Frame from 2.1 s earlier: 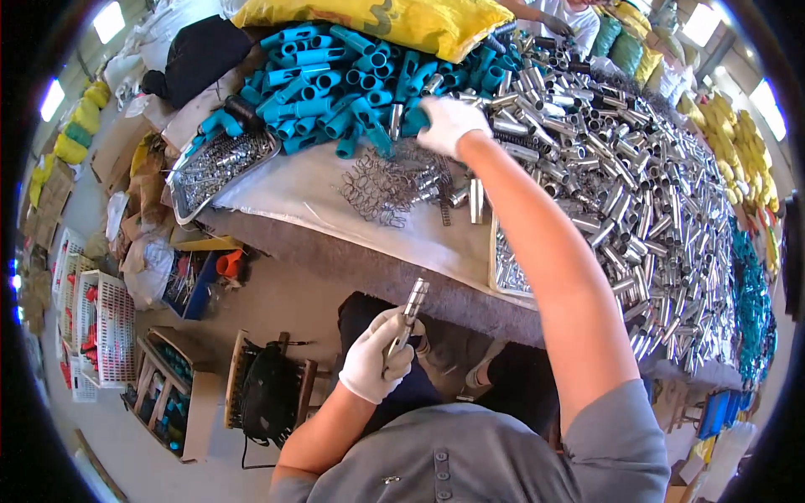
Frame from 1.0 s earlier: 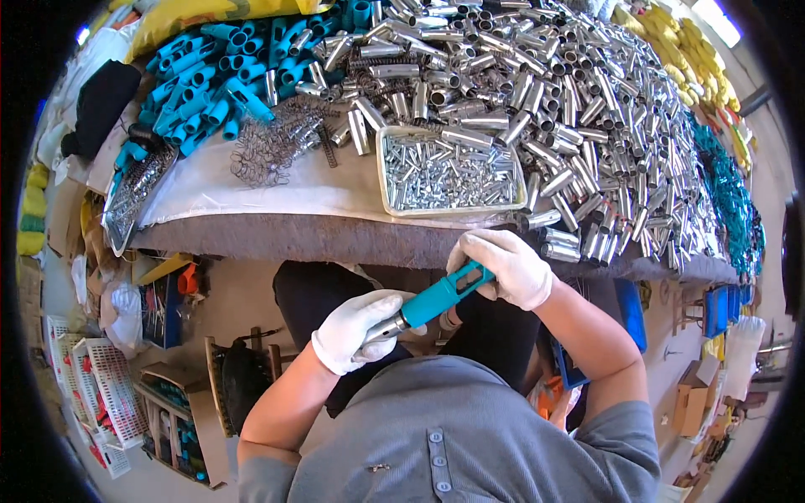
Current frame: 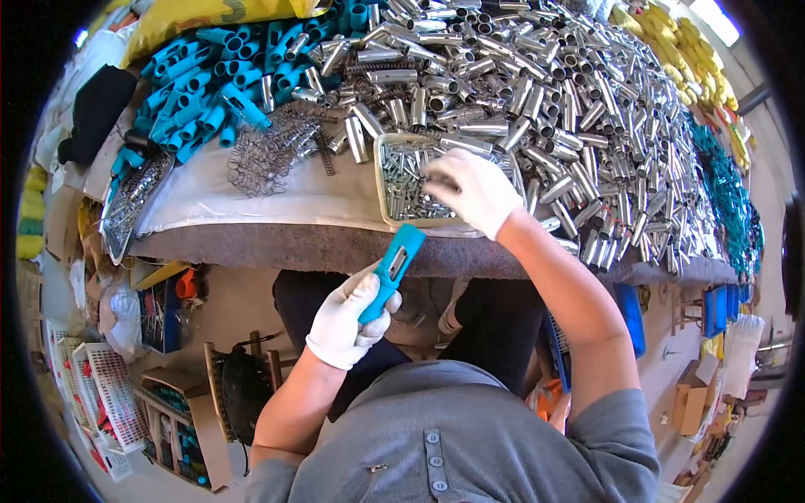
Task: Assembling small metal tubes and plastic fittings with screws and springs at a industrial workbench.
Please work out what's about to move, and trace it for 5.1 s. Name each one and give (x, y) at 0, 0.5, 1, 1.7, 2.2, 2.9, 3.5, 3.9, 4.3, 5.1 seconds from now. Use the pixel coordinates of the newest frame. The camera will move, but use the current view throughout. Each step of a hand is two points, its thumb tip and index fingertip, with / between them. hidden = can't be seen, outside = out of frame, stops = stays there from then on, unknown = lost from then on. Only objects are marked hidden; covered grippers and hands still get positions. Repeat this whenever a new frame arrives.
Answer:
steel inner tube: (398, 262) (396, 257) hidden hidden (376, 349) (387, 347) (401, 340) (403, 339) (404, 341) (406, 349)
teal slotted plastic housing: (390, 272) (390, 266) (389, 266) (412, 275) (372, 276) (384, 270) (402, 261) (417, 264) (410, 265) (420, 271)
small silver pin: hidden (441, 184) (399, 258) hidden hidden hidden hidden hidden hidden hidden
small silver screw: hidden hidden hidden hidden hidden (438, 190) (415, 268) (419, 270) (423, 272) hidden
left hand: (373, 277)/(397, 265) (369, 272)/(393, 263) (369, 269)/(394, 258) (397, 295)/(406, 269) (364, 280)/(371, 269) (367, 268)/(391, 270) (382, 259)/(407, 257) (402, 265)/(422, 255) (396, 265)/(419, 260) (410, 280)/(414, 254)
right hand: (431, 188)/(431, 174) (442, 190)/(443, 175) (416, 258)/(414, 250) (415, 287)/(412, 273) (450, 200)/(446, 194) (443, 192)/(448, 189) (418, 273)/(422, 260) (427, 277)/(433, 266) (429, 275)/(425, 267) (432, 290)/(430, 285)

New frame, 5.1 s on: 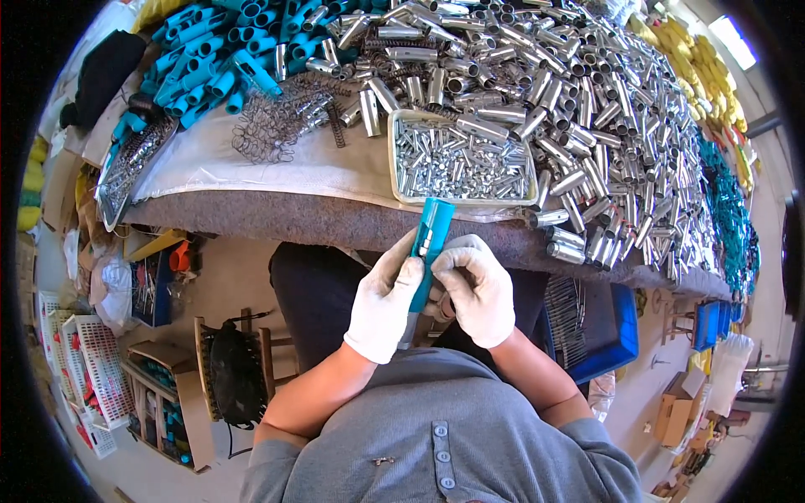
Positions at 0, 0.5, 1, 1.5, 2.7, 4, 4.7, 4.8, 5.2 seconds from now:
steel inner tube: (407, 332) (402, 332) (396, 333) (389, 331) (401, 332) (468, 294) (474, 297) (474, 297) (467, 304)
teal slotted plastic housing: (428, 251) (433, 253) (386, 252) (383, 248) (405, 244) (462, 198) (464, 205) (461, 205) (456, 220)
small silver screw: hidden hidden hidden (448, 167) (422, 250) hidden hidden hidden hidden
left hand: (418, 259)/(422, 234) (428, 265)/(424, 239) (377, 249)/(398, 247) (363, 241)/(397, 238) (376, 236)/(421, 244) (446, 189)/(467, 209) (448, 197)/(468, 230) (447, 197)/(468, 229) (444, 210)/(463, 244)
right hand: (438, 272)/(436, 267) (443, 264)/(447, 260) (442, 171)/(441, 168) (457, 166)/(461, 161) (428, 255)/(424, 244) (666, 215)/(674, 201) (674, 161)/(675, 158) (672, 160)/(672, 156) (678, 159)/(681, 157)

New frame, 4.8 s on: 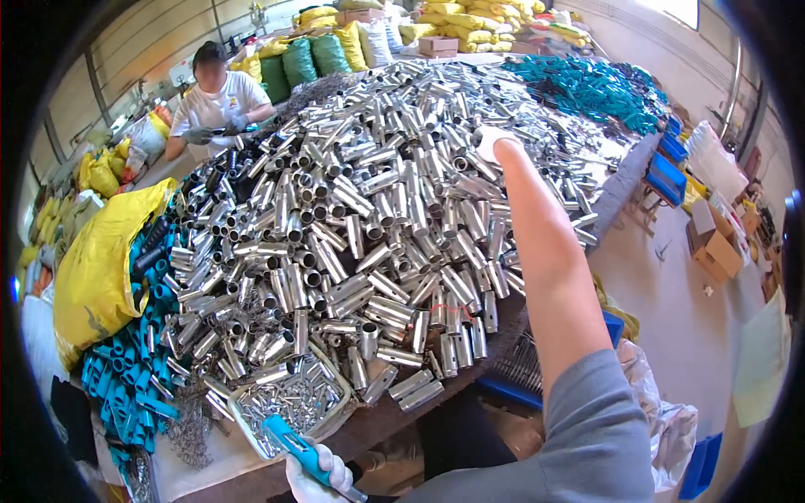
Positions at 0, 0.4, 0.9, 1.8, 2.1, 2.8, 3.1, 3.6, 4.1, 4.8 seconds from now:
steel inner tube: (356, 495) (359, 499) (331, 502) (287, 502) hidden hidden hidden hidden hidden hidden
teal slotted plastic housing: (296, 449) (307, 454) (333, 440) (257, 482) (272, 476) (201, 425) (215, 431) (195, 413) outside hidden
black grip sleeve: hidden hidden (332, 391) (253, 475) (270, 470) (200, 426) (213, 431) (194, 413) outside outside
long coil spring: hidden hidden hidden hidden (248, 459) (211, 409) (226, 433) (187, 386) (329, 485) hidden
teal and black handle: hidden hidden hidden hidden hidden hidden hidden (174, 347) (332, 473) outside
left hand: (281, 455)/(316, 458) (292, 457)/(328, 463) (344, 457)/(324, 440) (276, 484)/(263, 472) (294, 487)/(263, 462) (218, 424)/(194, 417) (217, 423)/(196, 410) (208, 415)/(183, 408) outside/(303, 499) outside
right hand: (478, 144)/(478, 139) (480, 139)/(484, 131) (370, 370)/(323, 361) (245, 370)/(243, 363) (256, 448)/(238, 446) (156, 267)/(148, 242) (160, 260)/(151, 245) (185, 353)/(169, 336) (354, 490)/(336, 472) (422, 502)/(417, 502)

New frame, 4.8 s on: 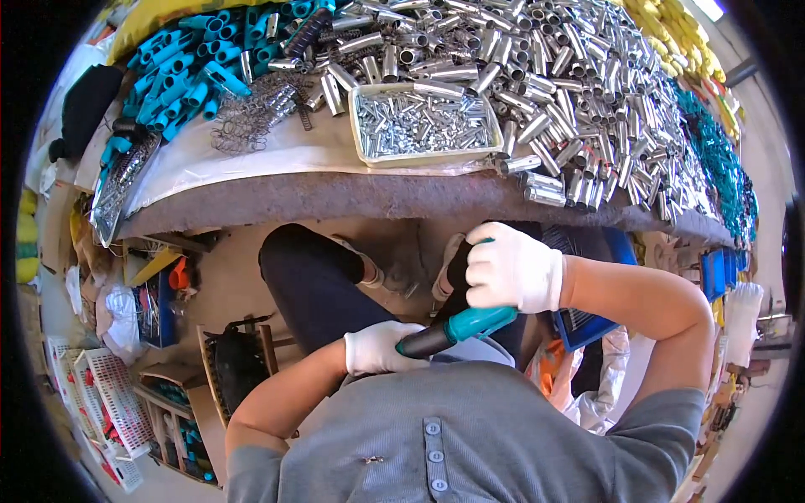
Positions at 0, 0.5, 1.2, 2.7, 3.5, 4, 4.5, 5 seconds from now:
steel inner tube: hidden hidden hidden (291, 118) (401, 168) (421, 178) (412, 189) (414, 191)
teal slotted plastic housing: hidden hidden hidden (338, 158) (412, 217) (429, 226) (422, 238) (423, 240)
black grip sleeve: (425, 341) (403, 274) (373, 270) (388, 204) (422, 265) (433, 267) (427, 279) (425, 280)
teal and black handle: (482, 319) (469, 254) (447, 238) (449, 250) (440, 304) (445, 298) (439, 306) (434, 304)
left hand: (427, 373)/(427, 356) (392, 287)/(389, 259) (392, 287)/(389, 262) (314, 173)/(312, 134) (401, 196)/(414, 181) (417, 203)/(432, 193) (409, 215)/(425, 206) (411, 219)/(426, 211)
right hand: (489, 303)/(489, 297) (516, 252)/(488, 244) (524, 220)/(485, 194) (437, 299)/(430, 211) (560, 76)/(579, 52) (509, 210)/(512, 182) (518, 93)/(519, 76) (511, 131)/(514, 120)

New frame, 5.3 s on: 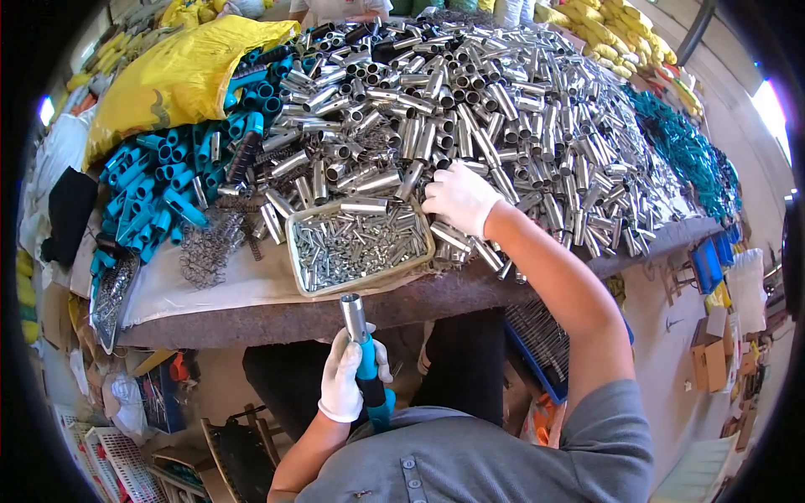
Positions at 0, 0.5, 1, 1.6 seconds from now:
steel inner tube: (353, 317) (456, 276) (451, 229) (425, 229)
teal slotted plastic housing: (366, 358) (443, 322) (457, 274) (438, 276)
black grip sleeve: (372, 391) (431, 357) (456, 317) (445, 318)
teal and black handle: (381, 410) (419, 388) (453, 359) (446, 359)
left hand: (352, 345)/(368, 328) (441, 300)/(454, 291) (450, 252)/(451, 248) (427, 252)/(438, 256)

